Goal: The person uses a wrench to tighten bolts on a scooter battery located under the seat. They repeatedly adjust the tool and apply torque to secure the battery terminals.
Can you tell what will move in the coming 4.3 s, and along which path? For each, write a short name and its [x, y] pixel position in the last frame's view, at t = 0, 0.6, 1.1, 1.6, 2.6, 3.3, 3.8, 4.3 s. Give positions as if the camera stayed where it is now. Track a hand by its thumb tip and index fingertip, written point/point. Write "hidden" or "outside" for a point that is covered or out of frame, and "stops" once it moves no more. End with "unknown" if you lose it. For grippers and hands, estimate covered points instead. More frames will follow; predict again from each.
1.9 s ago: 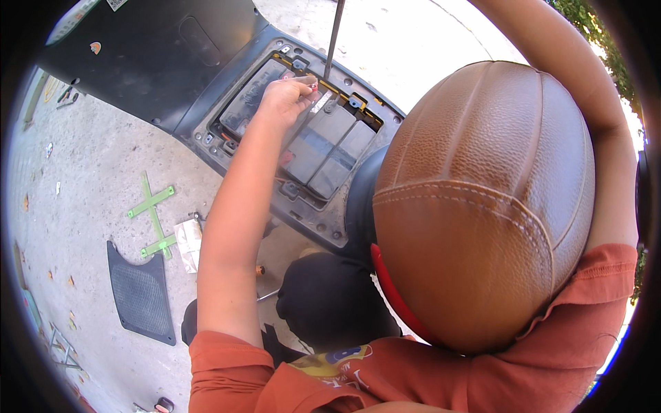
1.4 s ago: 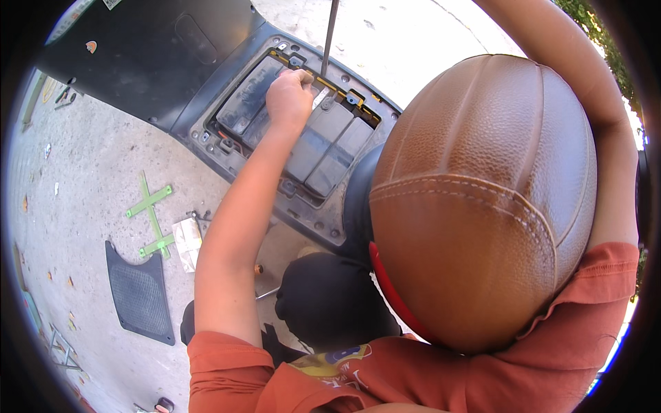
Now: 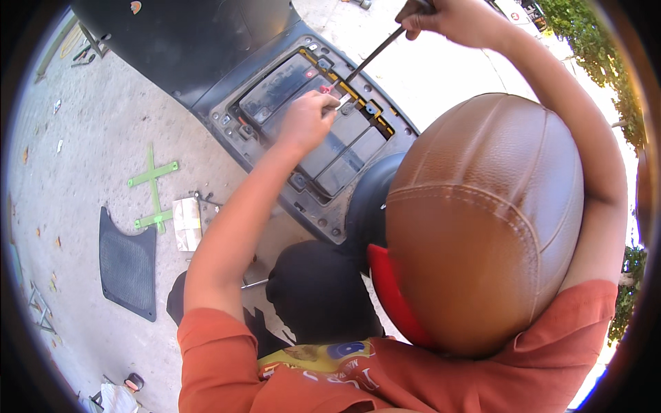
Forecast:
T-handle socket wrench: [384, 44] [388, 54] [389, 55] [387, 53] [380, 64] [394, 64] [394, 65] [386, 66]
short black battery cable with red cap: [329, 91] [310, 92] hidden hidden [317, 91] stops
left hand: [334, 112]/[335, 103] [334, 106]/[337, 101] [335, 106]/[332, 108] [335, 112]/[327, 108] [320, 130]/[326, 124] stops
right hand: [405, 18]/[409, 25] [411, 37]/[413, 43] [411, 42]/[413, 46] [409, 40]/[411, 45] [400, 42]/[402, 49] [421, 38]/[422, 46] [426, 40]/[426, 47] [416, 38]/[416, 47]

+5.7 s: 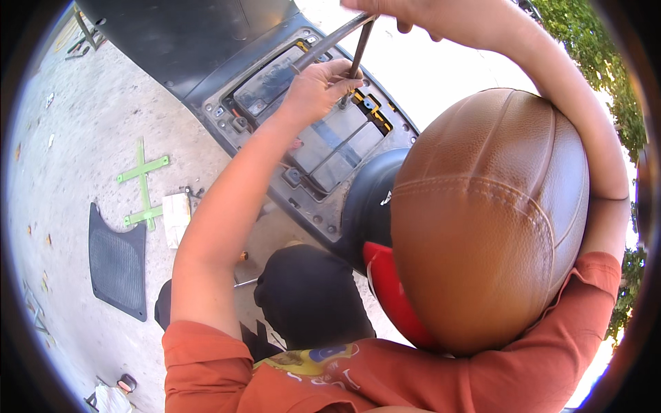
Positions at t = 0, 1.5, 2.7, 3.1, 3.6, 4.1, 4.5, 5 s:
T-handle socket wrench: [364, 39] [348, 29] [372, 52] [378, 42] [365, 42] [366, 52] [359, 47] [379, 53]
left hand: [361, 84]/[360, 79] [353, 84]/[346, 80] [354, 96]/[349, 93] [360, 92]/[356, 87] [355, 94]/[354, 88] [357, 103]/[355, 97] stops
right hand: [333, 15]/[402, 14] [376, 4]/outside [393, 31]/outside [414, 23]/[400, 38] [394, 9]/[375, 14] [385, 31]/[358, 22] [403, 8]/[366, 15] [386, 39]/[367, 27]

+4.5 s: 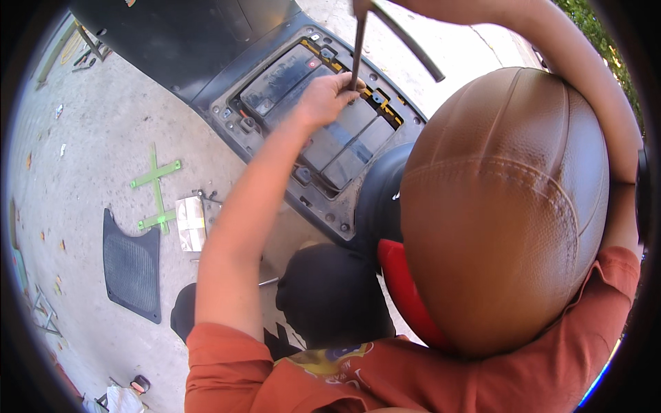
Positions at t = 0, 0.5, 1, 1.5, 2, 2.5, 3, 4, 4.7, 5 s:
T-handle socket wrench: [359, 39] [380, 44] [373, 29] [365, 38] [347, 31] [378, 43] [373, 31] [376, 29] [390, 23] [398, 18]
left hand: [359, 94]/[362, 89] [362, 94]/[359, 90] [364, 91]/[355, 86] [354, 97]/[349, 88] [348, 98]/[342, 90] [346, 106]/[348, 83] [342, 102]/[347, 88] [363, 93]/[350, 87] [344, 104]/[348, 87] [347, 103]/[349, 89]
right hand: outside/[358, 2] [379, 21]/[360, 13] [396, 25]/[409, 6] outside/[388, 15] outside [416, 16]/[411, 22] outside outside outside outside

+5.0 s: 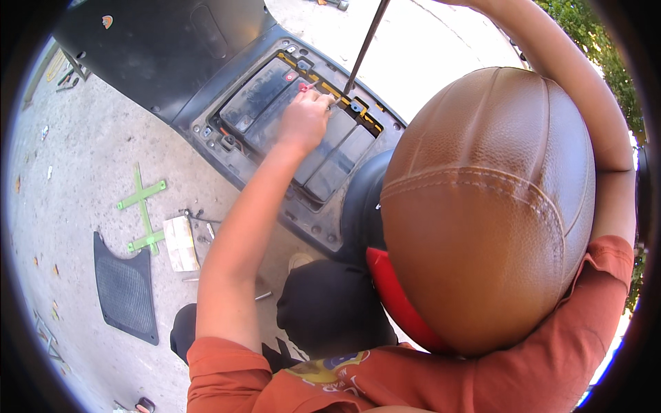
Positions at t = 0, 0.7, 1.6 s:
T-handle socket wrench: [374, 26] [364, 35] [371, 51]
short black battery cable with red cap: [310, 88] [210, 165] [184, 196]
left hand: [328, 113]/[329, 99] [156, 164]/[162, 159] [175, 214]/[177, 210]
right hand: outside outside [379, 3]/[377, 2]

